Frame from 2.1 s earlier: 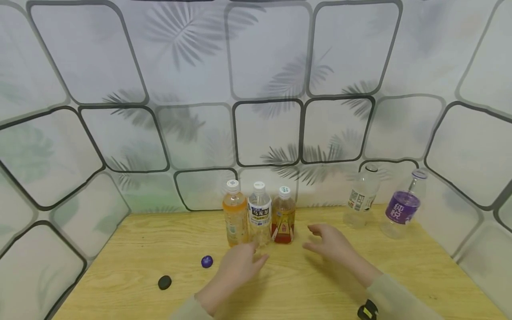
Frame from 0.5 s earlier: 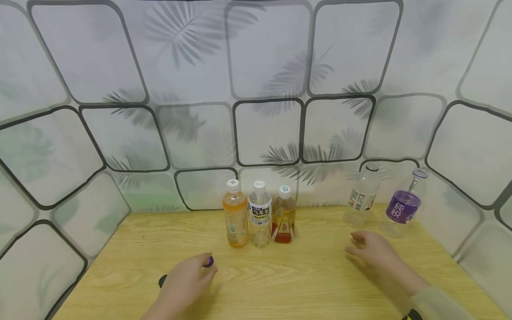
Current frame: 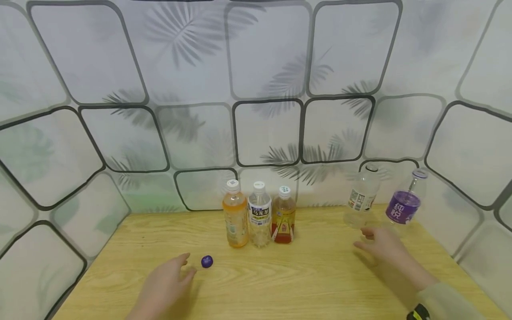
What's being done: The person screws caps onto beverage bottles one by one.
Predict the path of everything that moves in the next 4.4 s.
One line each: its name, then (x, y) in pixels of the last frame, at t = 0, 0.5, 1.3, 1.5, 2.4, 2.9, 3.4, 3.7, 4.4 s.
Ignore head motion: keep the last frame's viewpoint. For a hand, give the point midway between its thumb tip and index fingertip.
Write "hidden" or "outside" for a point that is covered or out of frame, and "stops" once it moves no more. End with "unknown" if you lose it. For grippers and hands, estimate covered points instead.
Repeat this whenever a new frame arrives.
left hand: (194, 262) (179, 267) (171, 280) stops
right hand: (358, 235) (367, 225) (373, 207) (372, 204) (360, 193) (364, 187) stops

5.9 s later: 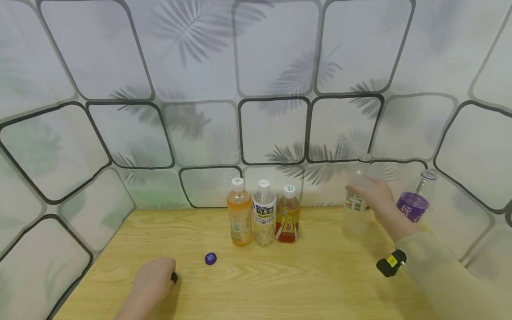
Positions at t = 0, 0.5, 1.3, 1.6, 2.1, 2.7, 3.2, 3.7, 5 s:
clear bottle with white label and black neck ring: (359, 193) (352, 198) (339, 206) (332, 215) (322, 228) (310, 243) (303, 253) (295, 262) (286, 264)

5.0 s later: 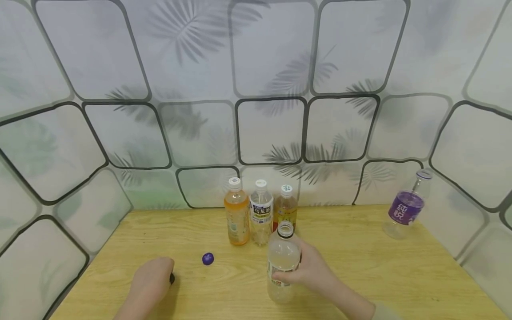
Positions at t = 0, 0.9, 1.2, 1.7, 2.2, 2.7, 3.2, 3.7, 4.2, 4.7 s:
black bottle cap: (172, 278) (178, 277) (189, 276) (203, 272) (218, 262) (232, 252) (249, 244) (258, 235) (266, 219) (279, 219)
left hand: (168, 278) (178, 281) (190, 282) (205, 278) (218, 270) (233, 260) (250, 251) (259, 240) (269, 222) (281, 221)

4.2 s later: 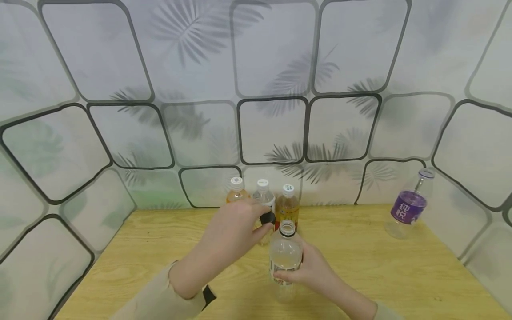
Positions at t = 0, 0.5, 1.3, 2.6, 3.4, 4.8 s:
black bottle cap: (268, 218) (280, 218) (288, 223) stops
left hand: (271, 221) (283, 219) (290, 224) (292, 226) (292, 227) (297, 223)

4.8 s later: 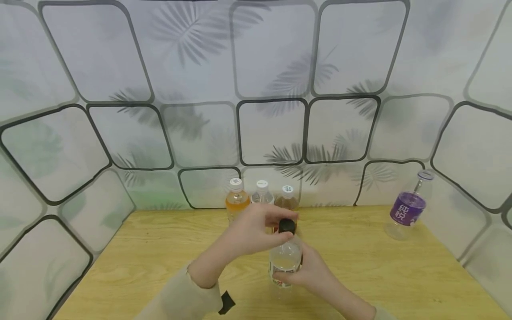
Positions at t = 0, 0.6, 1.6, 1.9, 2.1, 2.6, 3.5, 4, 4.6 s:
left hand: (296, 224) (293, 228) (293, 230) (293, 228) (294, 225) (291, 231) (291, 227) (292, 229) (292, 234)

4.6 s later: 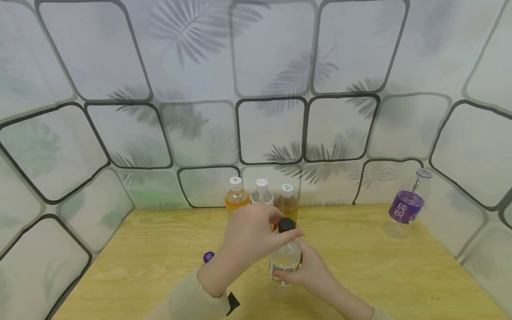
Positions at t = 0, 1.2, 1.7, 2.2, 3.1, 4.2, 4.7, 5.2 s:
left hand: (292, 232) (297, 231) (292, 234) (300, 232) (292, 240) (282, 261) stops

